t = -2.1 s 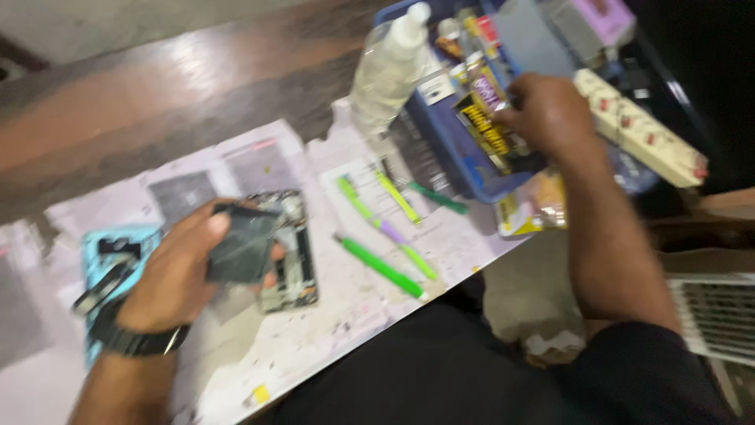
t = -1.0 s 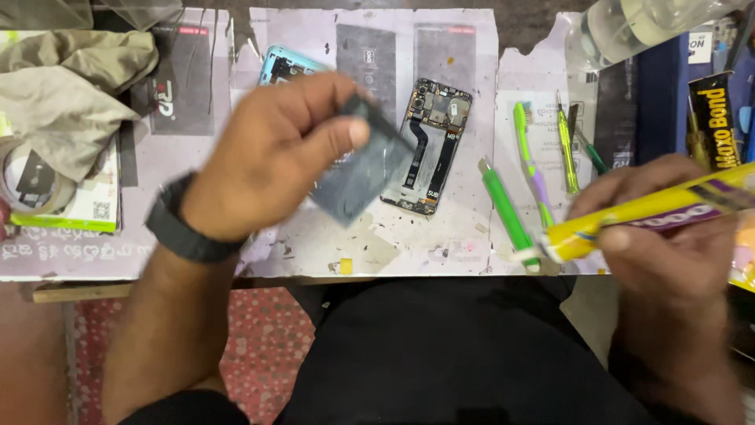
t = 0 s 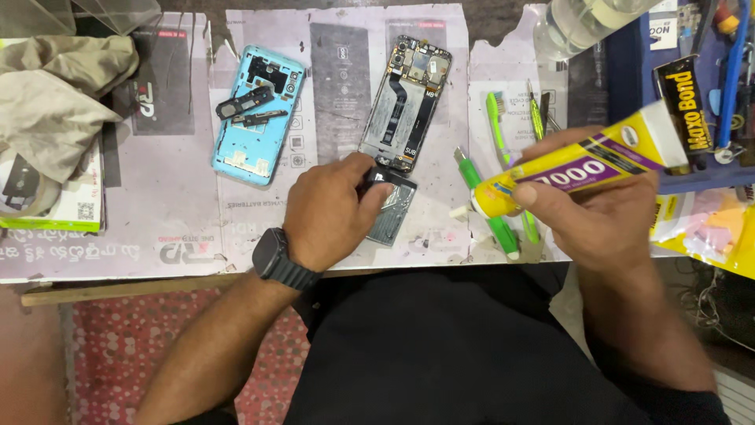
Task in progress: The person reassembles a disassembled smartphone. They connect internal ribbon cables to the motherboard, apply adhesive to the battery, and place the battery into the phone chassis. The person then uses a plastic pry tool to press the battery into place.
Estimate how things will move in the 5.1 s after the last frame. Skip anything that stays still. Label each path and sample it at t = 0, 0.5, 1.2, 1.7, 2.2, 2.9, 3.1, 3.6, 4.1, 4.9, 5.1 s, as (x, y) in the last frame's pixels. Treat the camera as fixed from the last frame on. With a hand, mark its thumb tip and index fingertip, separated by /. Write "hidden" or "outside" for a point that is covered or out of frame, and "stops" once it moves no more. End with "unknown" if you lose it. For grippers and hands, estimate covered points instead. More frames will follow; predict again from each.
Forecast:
yellow T7000 glue tube: (578, 165) (535, 137) (516, 131) (504, 140) (509, 131) (459, 178) (451, 190) (426, 209) (425, 210) (435, 189) (427, 199)
small white glue cap with pin: (459, 211) (428, 182) (414, 149) (400, 165) (338, 194) hidden hidden hidden hidden hidden hidden
left hand: (387, 186)/(372, 173) (421, 201)/(396, 165) (412, 143)/(397, 165) (409, 172)/(395, 170) (340, 202)/(334, 195) (336, 272)/(331, 266) stops
right hand: (523, 190)/(535, 160) (497, 158)/(504, 129) (478, 148)/(484, 110) (468, 155)/(477, 119) (476, 144)/(475, 122) (429, 197)/(433, 181) (421, 206)/(422, 191) (399, 223)/(398, 203) (397, 224)/(398, 206) (405, 203)/(408, 188) (401, 216)/(403, 198)

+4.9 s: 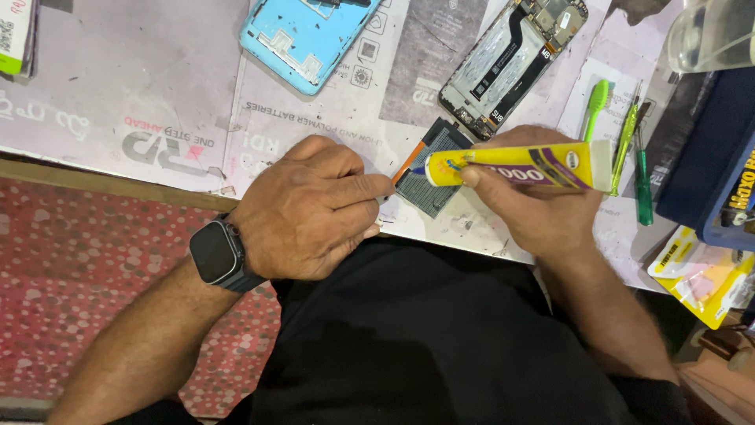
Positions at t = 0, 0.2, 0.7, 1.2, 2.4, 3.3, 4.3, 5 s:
yellow T7000 glue tube: (517, 168) (502, 175) (515, 160) (517, 162) (540, 136) (544, 212) (541, 200) (553, 186)
right hand: (471, 171)/(483, 154) (461, 183)/(473, 164) (472, 169)/(487, 151) (475, 165)/(489, 149) (495, 137)/(512, 121) (503, 216)/(513, 201) (500, 203)/(508, 189) (509, 193)/(520, 178)

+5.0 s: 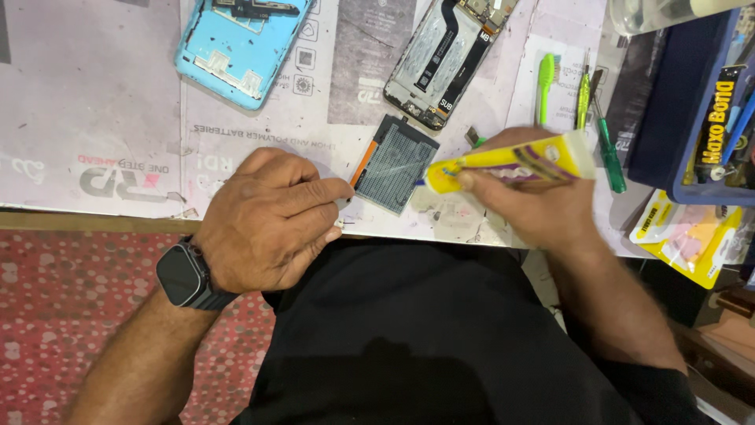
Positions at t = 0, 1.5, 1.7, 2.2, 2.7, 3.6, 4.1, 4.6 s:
yellow T7000 glue tube: (510, 164) (493, 187) (491, 190) (614, 137) (643, 126) (633, 133) (633, 132) (622, 138)
small white glue cap with pin: hidden hidden hidden (461, 205) (602, 208) (606, 212) (602, 211) (592, 208)
left hand: (334, 234)/(331, 220) (334, 237)/(329, 223) (336, 235)/(329, 220) (453, 218)/(456, 198) (617, 231)/(577, 219) (629, 236)/(576, 218) (620, 236)/(566, 220) (610, 229)/(560, 216)
right hand: (468, 177)/(476, 160) (452, 202)/(459, 186) (453, 205)/(458, 189) (608, 165)/(578, 135) (658, 140)/(622, 102) (643, 143)/(607, 108) (643, 145)/(611, 106) (628, 153)/(599, 112)

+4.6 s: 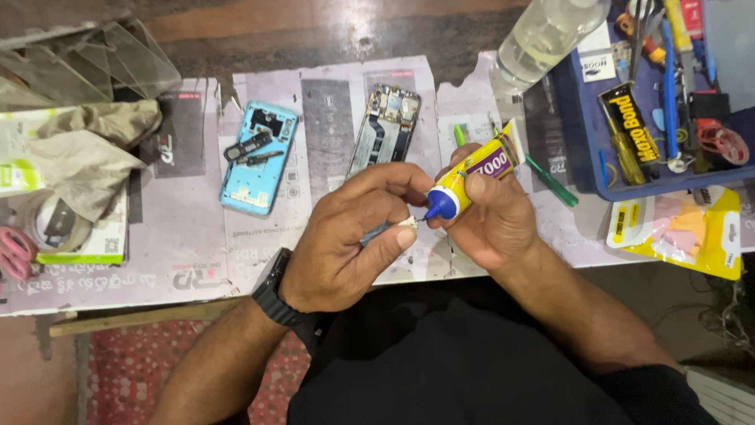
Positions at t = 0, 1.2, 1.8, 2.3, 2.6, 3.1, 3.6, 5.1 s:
yellow T7000 glue tube: (474, 172) (466, 164) (466, 167) (467, 165) (476, 166) (510, 177) (500, 174) (606, 139)
small white glue cap with pin: (408, 223) (419, 214) (412, 215) (408, 215) (405, 215) (403, 214) (412, 187) (633, 182)
left hand: (411, 232)/(401, 234) (401, 230)/(403, 232) (404, 225)/(399, 233) (405, 224)/(400, 230) (399, 225)/(390, 231) (397, 222)/(393, 225) (412, 186)/(398, 198) (328, 296)/(308, 247)
right hand: (477, 182)/(456, 161) (472, 179)/(443, 146) (473, 178)/(445, 147) (471, 178)/(446, 148) (469, 184)/(458, 143) (459, 208)/(490, 147) (451, 191)/(476, 156) (426, 255)/(429, 232)

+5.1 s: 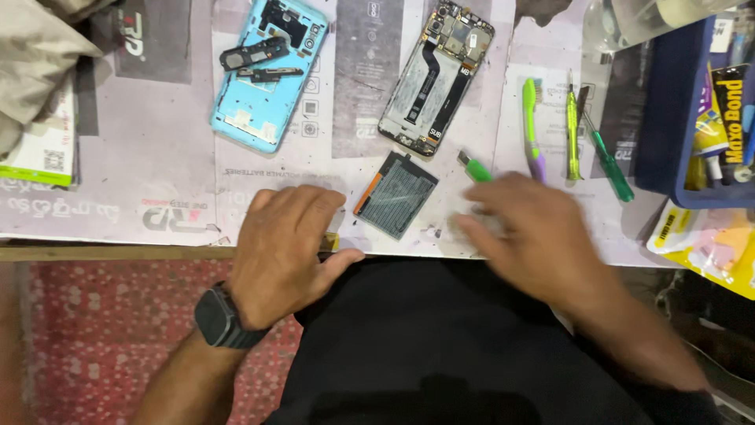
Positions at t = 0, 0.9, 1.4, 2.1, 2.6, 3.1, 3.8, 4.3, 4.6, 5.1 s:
black phone battery: (395, 195) (381, 199) (376, 210) (394, 156) (433, 148) (440, 147) (674, 136) (648, 146) (639, 154) (630, 152)
left hand: (355, 254)/(340, 197) (390, 243)/(348, 172) (379, 241)/(333, 158) (340, 180)/(407, 128) (379, 166)/(432, 123) (390, 163)/(438, 124) (474, 117)/(432, 54) (467, 105)/(432, 34) (468, 109)/(435, 40) (465, 67)/(460, 50)
right hand: (475, 222)/(483, 196) (434, 190)/(440, 152) (434, 209)/(447, 165) (396, 221)/(462, 151) (401, 192)/(528, 120) (406, 198)/(527, 99) (754, 210)/(647, 51) (747, 194)/(623, 72) (737, 197)/(616, 78) (718, 198)/(608, 92)

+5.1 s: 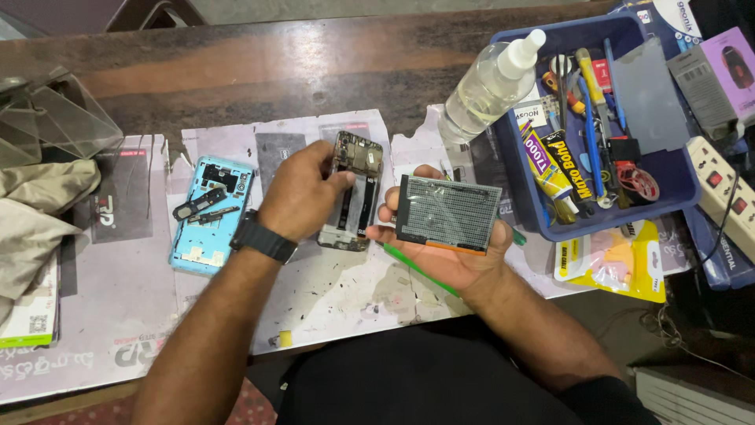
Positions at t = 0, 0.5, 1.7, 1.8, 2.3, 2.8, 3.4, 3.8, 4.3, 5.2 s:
black phone battery: (448, 214) (452, 217) (332, 199) (333, 199) (338, 203) (339, 190) (342, 190) (354, 196) (353, 200) (353, 191)
open phone chassis with motherboard: (352, 191) (327, 185) (354, 182) (354, 182) (358, 182) (352, 178) (352, 178) (365, 183) (364, 185) (362, 179)
left hand: (350, 176)/(345, 165) (302, 150)/(342, 152) (292, 161)/(354, 164) (293, 161)/(354, 165) (313, 173)/(352, 159) (322, 214)/(345, 151) (328, 216)/(349, 156) (341, 214)/(356, 160) (346, 194)/(358, 167) (343, 202)/(352, 157)
right hand: (504, 232)/(423, 179) (507, 235)/(433, 192) (337, 234)/(325, 167) (340, 237)/(325, 167) (347, 243)/(327, 172) (364, 221)/(377, 154) (356, 232)/(375, 158) (373, 199)/(376, 162) (372, 195)/(373, 174) (370, 209)/(372, 164)

